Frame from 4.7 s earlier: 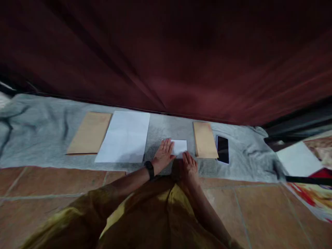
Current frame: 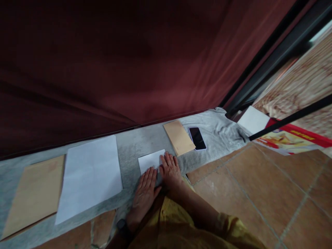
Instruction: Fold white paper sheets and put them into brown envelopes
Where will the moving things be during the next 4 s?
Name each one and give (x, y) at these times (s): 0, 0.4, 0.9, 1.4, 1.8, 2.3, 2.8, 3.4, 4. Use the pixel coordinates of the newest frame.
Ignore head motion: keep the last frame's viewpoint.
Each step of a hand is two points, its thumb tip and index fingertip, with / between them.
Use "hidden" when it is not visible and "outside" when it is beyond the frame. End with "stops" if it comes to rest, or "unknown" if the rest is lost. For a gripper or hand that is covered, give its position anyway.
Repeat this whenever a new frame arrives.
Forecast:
left hand: (157, 186)/(156, 171) (158, 185)/(156, 171) (158, 186)/(155, 171) (152, 174)/(150, 164) (153, 171)/(148, 160) (154, 171)/(148, 160) (158, 180)/(157, 167) (159, 186)/(158, 171) (152, 192)/(149, 177)
right hand: (161, 167)/(162, 156) (155, 166)/(155, 157) (158, 163)/(158, 152) (158, 162)/(159, 152) (159, 163)/(159, 153) (163, 169)/(161, 159) (162, 168)/(162, 157) (163, 181)/(160, 170) (169, 181)/(165, 169)

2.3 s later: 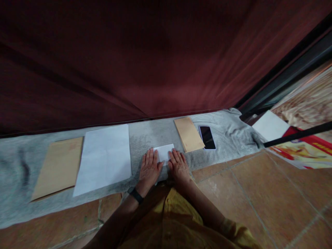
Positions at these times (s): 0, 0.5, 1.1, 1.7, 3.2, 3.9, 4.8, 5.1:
left hand: (161, 163)/(156, 152) (165, 172)/(165, 160) (165, 178)/(165, 163) (158, 183)/(157, 168) (160, 164)/(154, 152) (166, 177)/(166, 164) (158, 180)/(155, 166) (158, 179)/(154, 166)
right hand: (170, 163)/(169, 153) (170, 161)/(170, 151) (170, 174)/(167, 163) (175, 174)/(172, 163) (167, 155)/(168, 146) (167, 155)/(168, 146) (172, 151)/(174, 144) (174, 151)/(173, 150)

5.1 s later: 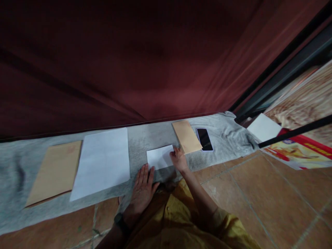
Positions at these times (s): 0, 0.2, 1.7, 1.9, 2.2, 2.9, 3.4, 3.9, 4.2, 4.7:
left hand: (157, 182)/(153, 169) (151, 172)/(146, 161) (151, 165)/(149, 164) (151, 165)/(148, 164) (151, 165)/(148, 164) (162, 162)/(158, 152) (159, 163)/(154, 152) (163, 175)/(164, 162) (161, 181)/(161, 166) (159, 184)/(157, 168)
right hand: (173, 153)/(171, 152) (172, 153)/(171, 154) (165, 160)/(165, 152) (165, 159)/(165, 151) (165, 159)/(165, 151) (165, 159)/(165, 149) (165, 158)/(166, 149) (165, 158)/(166, 149) (166, 158)/(167, 149) (166, 172)/(165, 161)

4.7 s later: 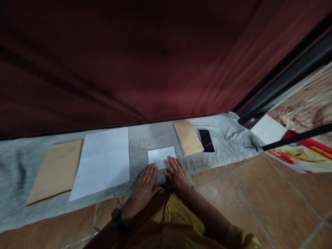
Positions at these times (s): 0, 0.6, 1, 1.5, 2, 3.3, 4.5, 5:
left hand: (159, 185)/(157, 169) (158, 177)/(156, 163) (159, 165)/(155, 153) (159, 163)/(155, 151) (159, 168)/(159, 155) (160, 173)/(157, 161) (159, 166)/(154, 155) (156, 167)/(153, 156)
right hand: (167, 173)/(165, 162) (169, 173)/(168, 161) (165, 166)/(165, 157) (163, 158)/(165, 149) (163, 159)/(165, 149) (167, 159)/(168, 150) (165, 162)/(165, 152) (166, 163)/(167, 152)

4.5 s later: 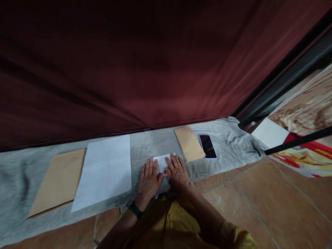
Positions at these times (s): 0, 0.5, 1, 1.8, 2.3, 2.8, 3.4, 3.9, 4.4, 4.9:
left hand: (161, 174)/(156, 162) (157, 175)/(154, 163) (160, 183)/(161, 170) (158, 191)/(159, 179) (161, 170)/(155, 159) (165, 173)/(164, 162) (161, 175)/(158, 163) (157, 180)/(152, 167) stops
right hand: (166, 169)/(166, 159) (168, 171)/(168, 159) (168, 170)/(169, 159) (165, 177)/(164, 166) (167, 167)/(167, 158) (168, 166)/(169, 156) (168, 169)/(167, 159) (171, 166)/(172, 155) (174, 160)/(175, 157) (174, 162)/(173, 163)

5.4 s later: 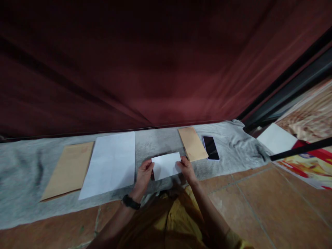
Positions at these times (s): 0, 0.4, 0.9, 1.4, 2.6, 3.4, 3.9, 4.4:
left hand: (154, 162)/(154, 162) (156, 164)/(155, 163) (157, 167)/(155, 171) (155, 169)/(155, 170) (169, 171)/(169, 161) (165, 170)/(164, 159) (162, 169)/(160, 157) (162, 171)/(158, 159)
right hand: (177, 162)/(177, 163) (177, 164)/(175, 164) (176, 164)/(174, 166) (174, 162)/(176, 165) (177, 165)/(176, 169) (170, 164)/(170, 156) stops

